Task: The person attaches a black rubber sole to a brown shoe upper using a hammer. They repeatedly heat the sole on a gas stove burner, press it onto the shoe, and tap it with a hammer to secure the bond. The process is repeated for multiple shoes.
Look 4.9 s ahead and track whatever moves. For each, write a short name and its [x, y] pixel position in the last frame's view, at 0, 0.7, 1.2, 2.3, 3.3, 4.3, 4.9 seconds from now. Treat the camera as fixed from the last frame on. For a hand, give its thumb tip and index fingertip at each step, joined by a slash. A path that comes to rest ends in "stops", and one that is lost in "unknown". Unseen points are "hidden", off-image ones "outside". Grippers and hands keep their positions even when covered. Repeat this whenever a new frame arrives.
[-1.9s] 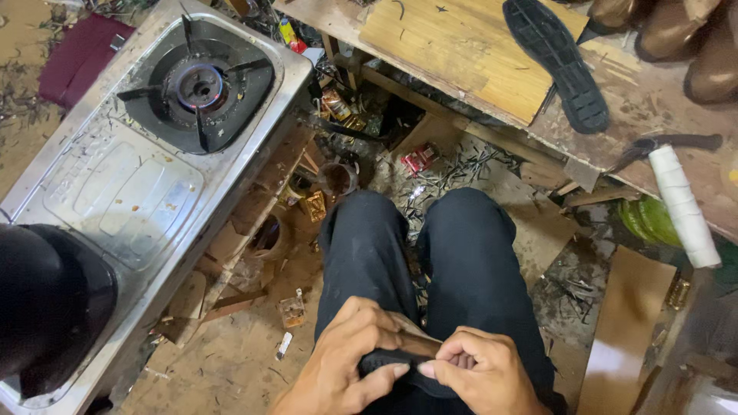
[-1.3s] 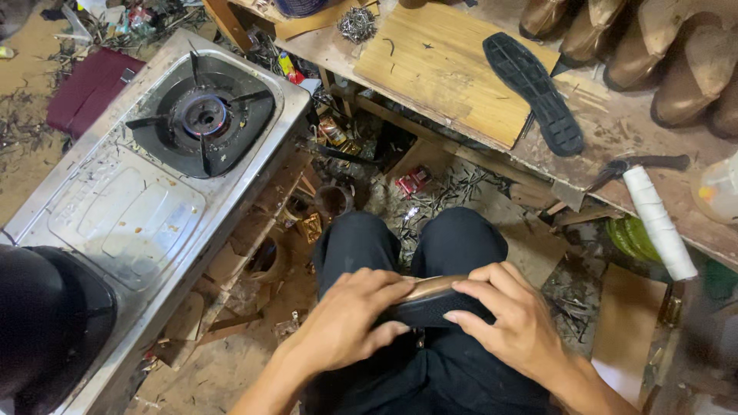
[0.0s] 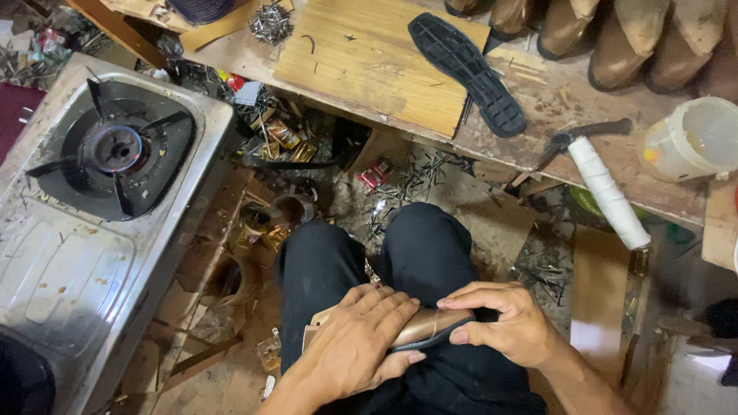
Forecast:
brown shoe on a last with black sole: [398, 329] [385, 330] [381, 280] [369, 298] [348, 333] [397, 350] [391, 323]
hammer with white wrapped handle: [600, 179] [600, 179] [600, 179] [600, 179] [600, 179] [506, 354] [474, 295]
left hand: [422, 360]/[414, 303] [417, 364]/[409, 305] [376, 317]/[354, 257] [360, 334]/[349, 303] [229, 355]/[250, 290] [374, 260]/[385, 261] [384, 246]/[388, 246]
right hand: [456, 340]/[444, 307] [432, 351]/[428, 312] [444, 304]/[471, 246] [378, 325]/[393, 306] [417, 316]/[412, 298] [483, 351]/[475, 321] [436, 277]/[433, 272]

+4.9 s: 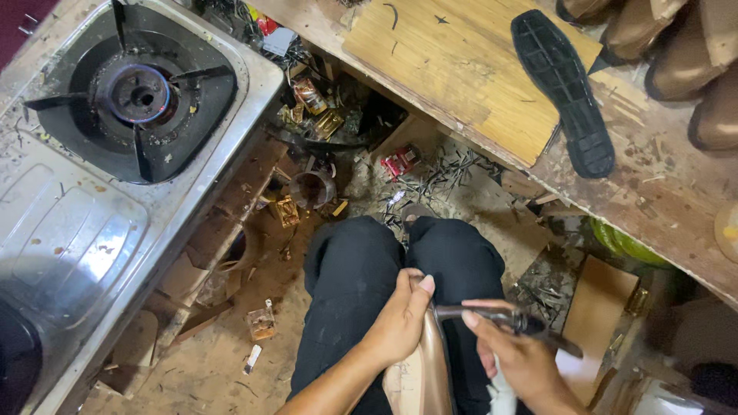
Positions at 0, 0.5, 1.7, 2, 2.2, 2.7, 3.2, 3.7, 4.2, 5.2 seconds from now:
brown shoe on a last with black sole: [420, 363] [426, 376] outside outside outside [495, 411] [412, 361] [412, 346] [409, 344] [426, 396]
hammer with white wrapped handle: [507, 348] [520, 366] outside outside outside outside outside outside [495, 398] [521, 406]
left hand: [427, 281]/[424, 274] [476, 373]/[454, 297] outside outside/[478, 404] outside/[499, 412] outside [392, 354]/[444, 358] [397, 352]/[443, 354] [394, 347]/[440, 351] [425, 332]/[421, 304]
right hand: [472, 321]/[465, 310] [505, 334]/[486, 311] outside/[534, 414] outside outside/[557, 388] outside/[579, 370] outside outside/[475, 404] [474, 366]/[477, 390] [503, 366]/[506, 392]

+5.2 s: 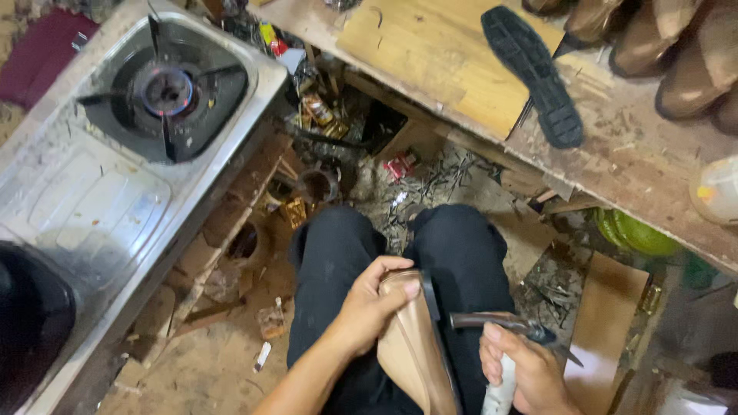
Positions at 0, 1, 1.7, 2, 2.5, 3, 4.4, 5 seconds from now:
brown shoe on a last with black sole: [415, 349] [418, 305] [405, 411] outside [420, 392] [403, 324] [411, 313] [411, 328]
hammer with white wrapped handle: [507, 357] [503, 299] outside outside [502, 414] [528, 389] [508, 336] [486, 320]
left hand: [413, 288]/[411, 267] [433, 284]/[424, 259] [406, 407]/[404, 389] outside outside/[364, 372] [389, 328]/[431, 332] [404, 332]/[418, 315] [399, 353]/[410, 327]
right hand: [493, 327]/[496, 353] [474, 280]/[469, 286] outside/[478, 407] outside outside/[472, 356] [490, 386]/[485, 351] [470, 329]/[476, 346] [479, 280]/[480, 293]

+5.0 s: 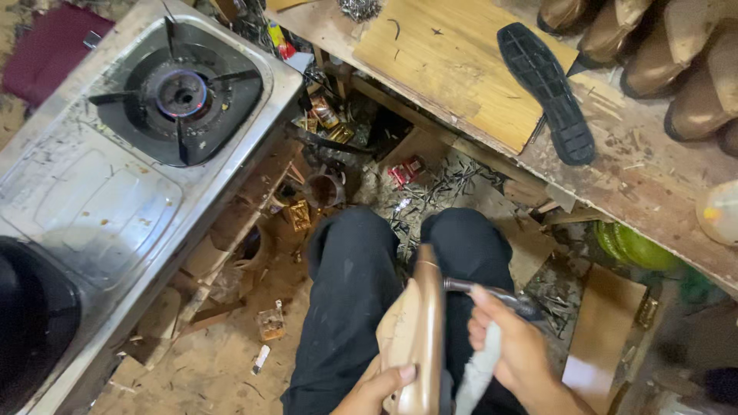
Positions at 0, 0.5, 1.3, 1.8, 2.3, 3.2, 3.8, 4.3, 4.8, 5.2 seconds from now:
brown shoe on a last with black sole: [417, 340] [426, 279] [412, 268] [424, 270] [430, 265] [436, 263] [429, 261] [434, 261] [434, 263] [419, 272]
hammer with white wrapped handle: [490, 334] [485, 371] [570, 368] [570, 388] [634, 380] [621, 394] [563, 339] [622, 370] [542, 308] [526, 325]
left hand: [406, 366]/[416, 339] [380, 314]/[362, 253] [367, 274]/[359, 248] [378, 279]/[367, 252] [423, 301]/[417, 233] [422, 300]/[415, 246] [419, 290]/[412, 243] [421, 297]/[415, 251] [423, 301]/[418, 243] [386, 307]/[389, 235]
right hand: [485, 295]/[485, 307] [455, 392]/[460, 375] [497, 368]/[501, 312] [496, 348]/[507, 309] [543, 354]/[549, 322] [524, 341]/[539, 309] [518, 323]/[526, 302] [498, 321]/[504, 306] [520, 338]/[518, 342] [502, 342]/[514, 332]

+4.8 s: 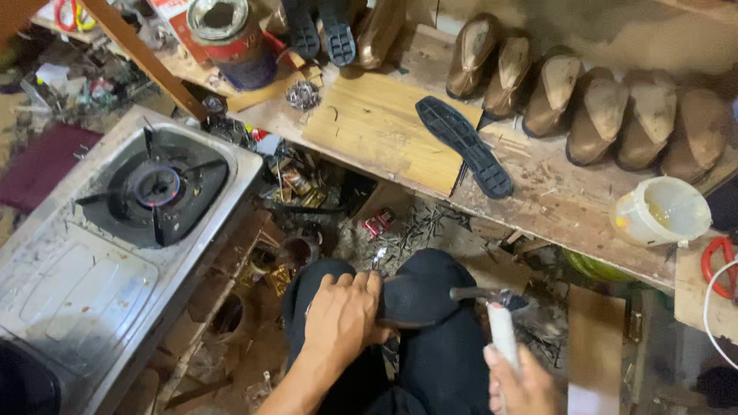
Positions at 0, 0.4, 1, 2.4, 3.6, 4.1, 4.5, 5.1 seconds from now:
brown shoe on a last with black sole: [390, 300] [373, 308] [376, 302] [370, 300] [382, 364] [397, 372] [402, 372] [403, 365]
hammer with white wrapped handle: [502, 329] [487, 346] [440, 324] [451, 282] [566, 232] [559, 238] [509, 414] [490, 376]
left hand: [385, 337]/[372, 284] [347, 346]/[342, 279] [345, 339]/[321, 288] [340, 332]/[315, 282] [345, 352]/[328, 318] [385, 308]/[383, 287] [391, 308]/[388, 297] [402, 304]/[398, 295]
right hand: [492, 363]/[493, 368] [474, 369]/[484, 357] [451, 347]/[461, 322] [449, 310]/[462, 271] [454, 352]/[446, 321] [555, 248]/[570, 216] [480, 405]/[471, 385] [460, 366]/[455, 354]

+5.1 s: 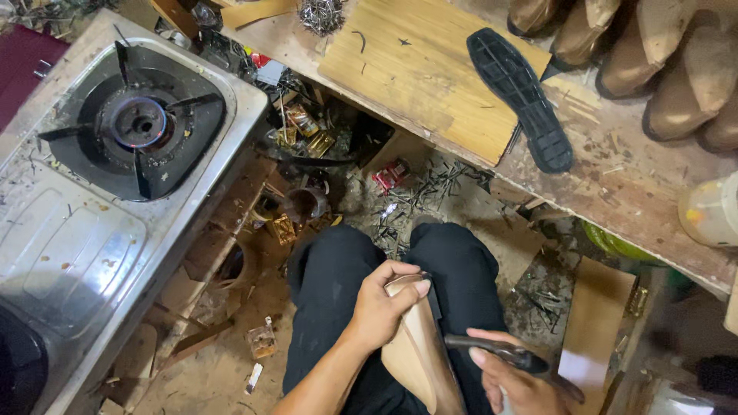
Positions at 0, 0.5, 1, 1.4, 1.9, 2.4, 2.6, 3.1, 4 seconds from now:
brown shoe on a last with black sole: [420, 352] [416, 347] [419, 350] [417, 355] [416, 359] [411, 368] [405, 365] [457, 357] [418, 331]
hammer with white wrapped handle: [513, 371] [505, 364] [523, 372] [517, 381] [515, 409] [643, 219] [643, 212] [656, 224] [656, 224]
left hand: [424, 287]/[419, 274] [425, 287]/[418, 274] [421, 286]/[417, 273] [419, 289]/[413, 277] [422, 293]/[416, 282] [386, 303]/[393, 285] [347, 303]/[352, 283] [390, 396]/[398, 342] [389, 385]/[394, 326]
right hand: [477, 351]/[470, 335] [462, 352]/[460, 342] [477, 365]/[469, 350] [467, 375]/[458, 362] [476, 406]/[468, 384] [632, 231]/[643, 199] [625, 215]/[631, 200] [516, 341]/[505, 300] [508, 304]/[494, 266]

